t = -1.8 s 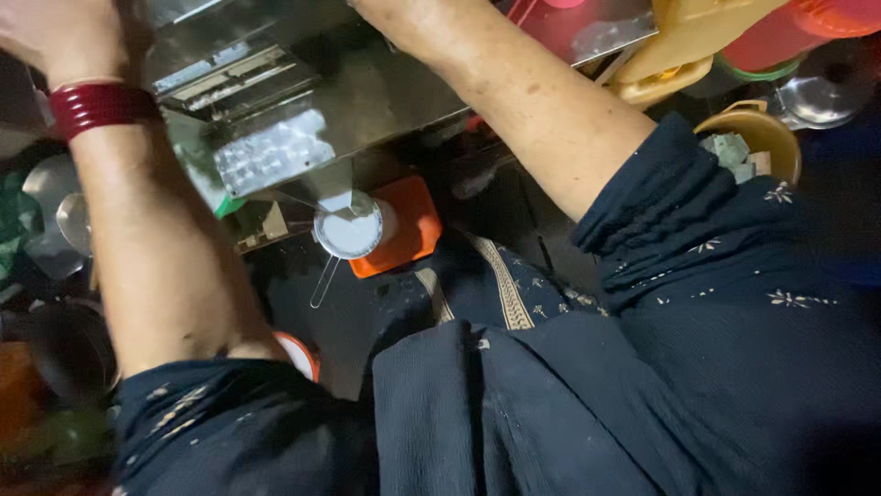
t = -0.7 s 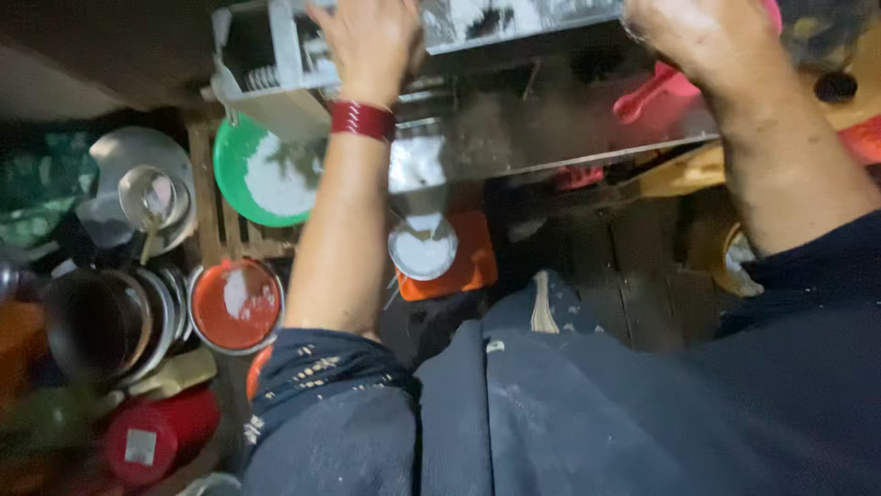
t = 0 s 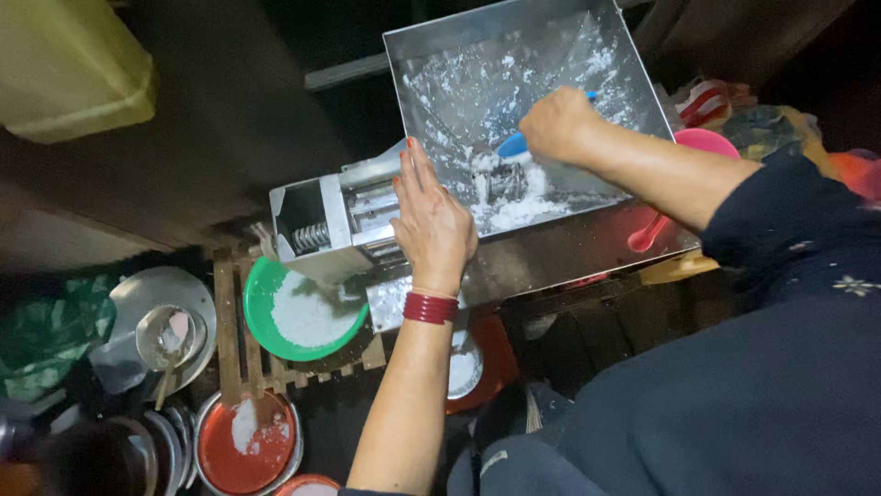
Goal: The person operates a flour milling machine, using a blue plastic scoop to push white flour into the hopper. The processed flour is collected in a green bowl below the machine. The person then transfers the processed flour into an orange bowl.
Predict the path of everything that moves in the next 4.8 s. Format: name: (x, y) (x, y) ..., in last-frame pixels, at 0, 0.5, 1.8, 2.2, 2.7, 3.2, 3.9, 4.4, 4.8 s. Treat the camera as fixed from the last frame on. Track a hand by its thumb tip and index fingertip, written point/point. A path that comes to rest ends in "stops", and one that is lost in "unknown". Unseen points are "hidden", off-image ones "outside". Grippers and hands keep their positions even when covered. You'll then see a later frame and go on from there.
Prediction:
blue plastic scoop: (523, 141) (498, 144) (499, 367) (478, 352) (470, 382) (457, 370) (455, 370) (457, 375) (482, 352)
left hand: (444, 192)/(407, 137) (445, 194)/(410, 137) (420, 444)/(397, 415) (425, 443)/(409, 406) (404, 427)/(405, 400) (398, 421)/(404, 392) (399, 424)/(404, 388) (396, 424)/(404, 390) (399, 431)/(404, 392)
right hand: (542, 146)/(551, 141) (526, 154)/(530, 152) (521, 386)/(504, 369) (482, 364)/(481, 363) (478, 399)/(470, 382) (478, 399)/(469, 379) (481, 392)/(470, 375) (483, 401)/(469, 378) (490, 380)/(487, 356)

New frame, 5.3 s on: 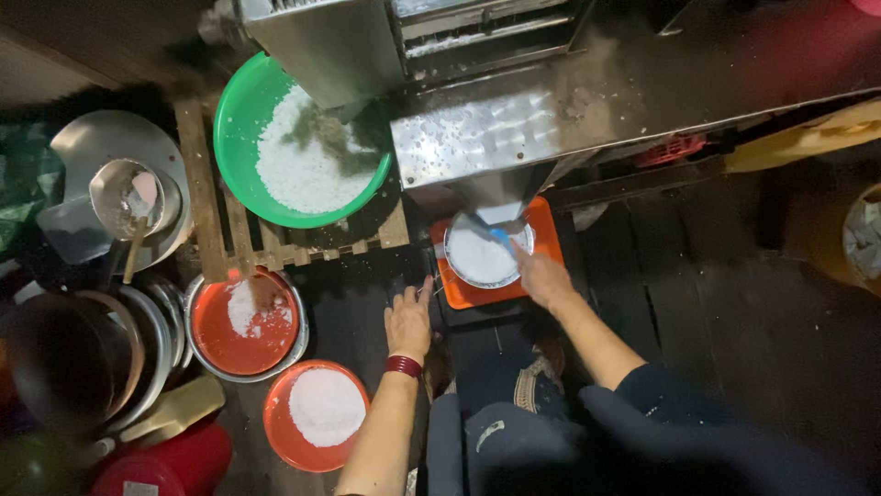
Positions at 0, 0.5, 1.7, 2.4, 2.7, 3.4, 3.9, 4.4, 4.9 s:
blue plastic scoop: (500, 236) (527, 248) (504, 261) (503, 237) (509, 254) (499, 273) (577, 241) outside outside
left hand: (420, 316)/(428, 277) (418, 306)/(428, 274) (417, 305)/(427, 274) (416, 305)/(427, 272) (415, 305)/(426, 270) (428, 308)/(434, 275) (415, 328)/(418, 276) (442, 269)/(436, 212) outside
right hand: (526, 270)/(510, 241) (538, 281)/(530, 257) (536, 290)/(520, 266) (529, 270)/(510, 238) (547, 292)/(529, 264) (528, 298)/(515, 279) (636, 275)/(607, 244) outside outside

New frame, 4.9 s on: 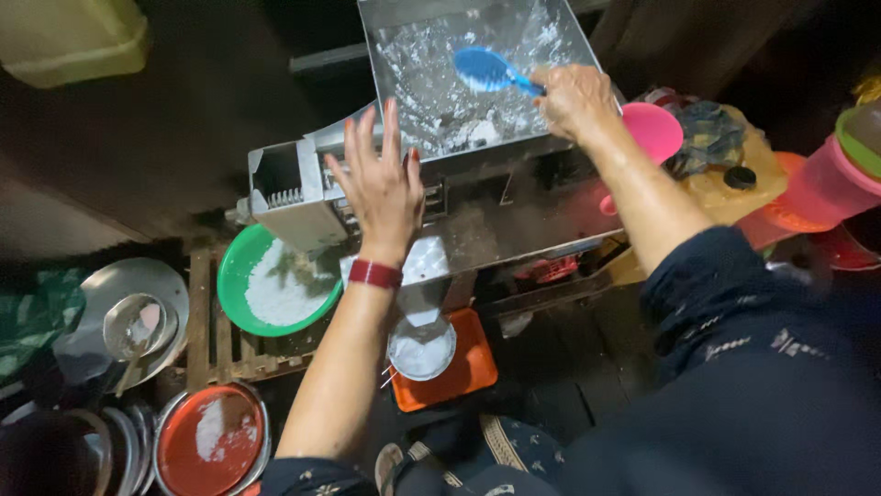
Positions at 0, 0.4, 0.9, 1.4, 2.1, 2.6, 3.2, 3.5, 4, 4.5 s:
blue plastic scoop: (501, 73) (497, 58) (489, 95) (486, 112) (467, 155) (496, 146) (455, 101) (457, 95) (511, 60) (502, 100)
left hand: (414, 155)/(389, 105) (429, 146)/(400, 77) (407, 132)/(374, 86) (393, 146)/(370, 88) stops
right hand: (543, 96)/(534, 85) (541, 93)/(524, 70) (531, 117)/(521, 103) (535, 116)/(516, 101) (493, 146)/(501, 147) (508, 129)/(516, 130) (476, 108)/(489, 109) (501, 107)/(506, 111) (541, 100)/(538, 77) (543, 121)/(533, 101)

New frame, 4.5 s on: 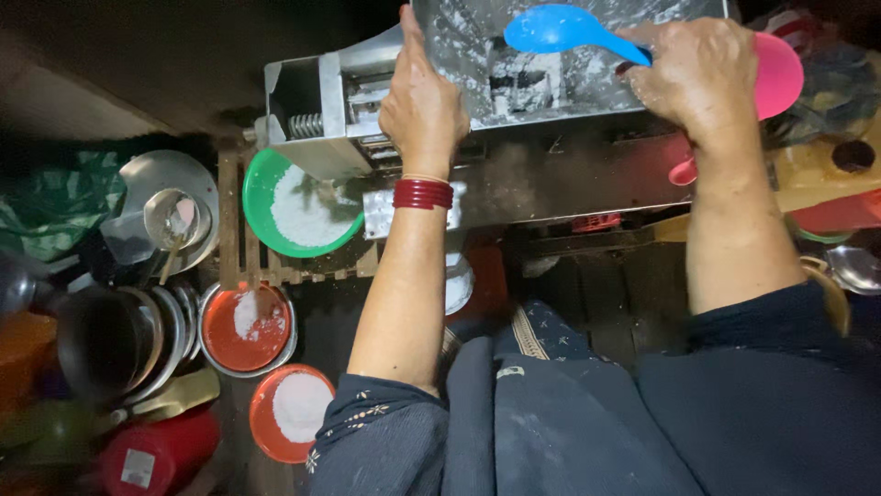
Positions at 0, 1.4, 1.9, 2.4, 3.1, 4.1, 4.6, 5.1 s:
blue plastic scoop: (578, 30) outside hidden hidden (784, 115) (790, 120) outside (533, 32)
pink plastic dipper: (771, 80) (771, 80) (771, 80) (771, 80) (749, 86) (749, 91) (737, 93) (737, 93)
left hand: (435, 82)/(399, 1) (425, 81)/(397, 6) (429, 80)/(405, 26) (426, 82)/(398, 10) (421, 89)/(392, 8) (427, 81)/(393, 3) stops
right hand: (626, 69)/(620, 38) (597, 58)/(595, 52) unknown

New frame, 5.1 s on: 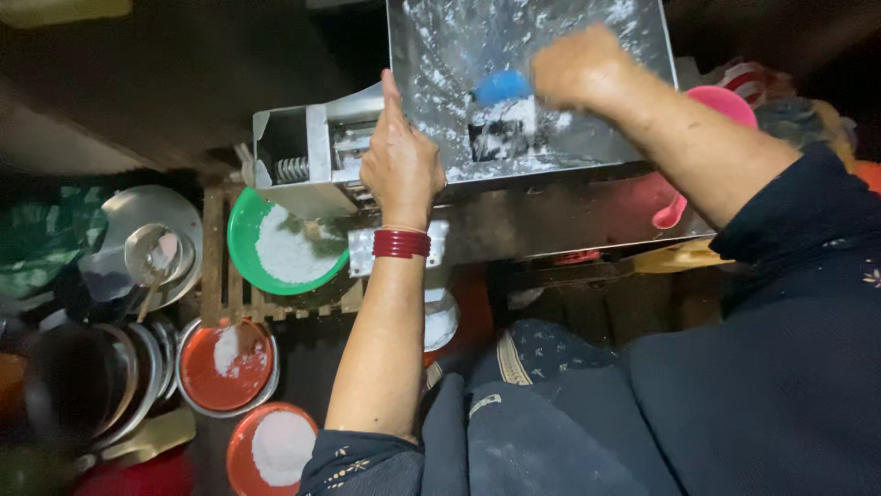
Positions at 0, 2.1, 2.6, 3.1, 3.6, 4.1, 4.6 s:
blue plastic scoop: (508, 87) hidden hidden hidden (382, 298) (392, 298) (256, 341)
orange plastic bowl: (226, 365) (226, 365) (226, 365) (226, 365) (228, 364) (228, 353) (206, 387)
left hand: (412, 131)/(381, 65) (446, 128)/(420, 92) (384, 398)/(389, 378) (269, 402)/(275, 398) (269, 372)/(271, 369) (255, 379)/(255, 374) (196, 433)/(185, 427)

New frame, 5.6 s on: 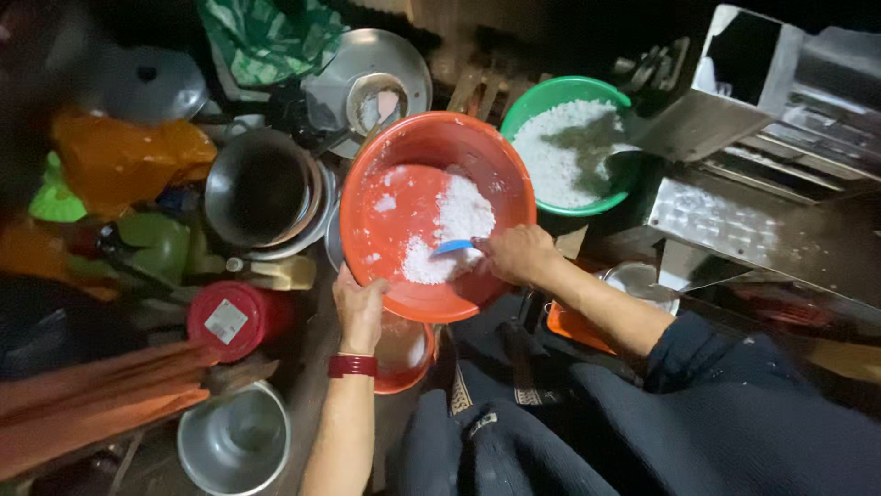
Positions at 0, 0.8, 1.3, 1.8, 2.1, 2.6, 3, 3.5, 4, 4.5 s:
blue plastic scoop: (453, 247) (350, 328) (422, 309) (451, 355) (590, 270) (543, 287) (551, 291) (595, 254) hidden hidden
orange plastic bowl: (438, 218) (350, 365) (380, 349) (414, 298) (413, 202) (503, 98) (546, 93) (455, 109) (558, 137) (531, 170)
green plastic bowl: (571, 146) (571, 146) (571, 146) (571, 146) (571, 146) (571, 183) (563, 196) (568, 182) (533, 254) (579, 390)
left hand: (387, 280)/(374, 247) (397, 384)/(366, 381) (340, 374)/(314, 383) (367, 334)/(367, 328) (380, 254)/(362, 235) (456, 114)/(462, 73) (494, 96)/(512, 48) (416, 141)/(408, 112) (513, 117)/(527, 91) (503, 188)/(485, 155)
right hand: (488, 246)/(479, 229) (367, 374)/(371, 368) (420, 353)/(422, 350) (474, 333)/(457, 326) (542, 281)/(539, 271) (558, 242)/(553, 244) (565, 250)/(565, 249) (584, 245)/(575, 243) (535, 324)/(534, 319) (561, 439)/(558, 434)

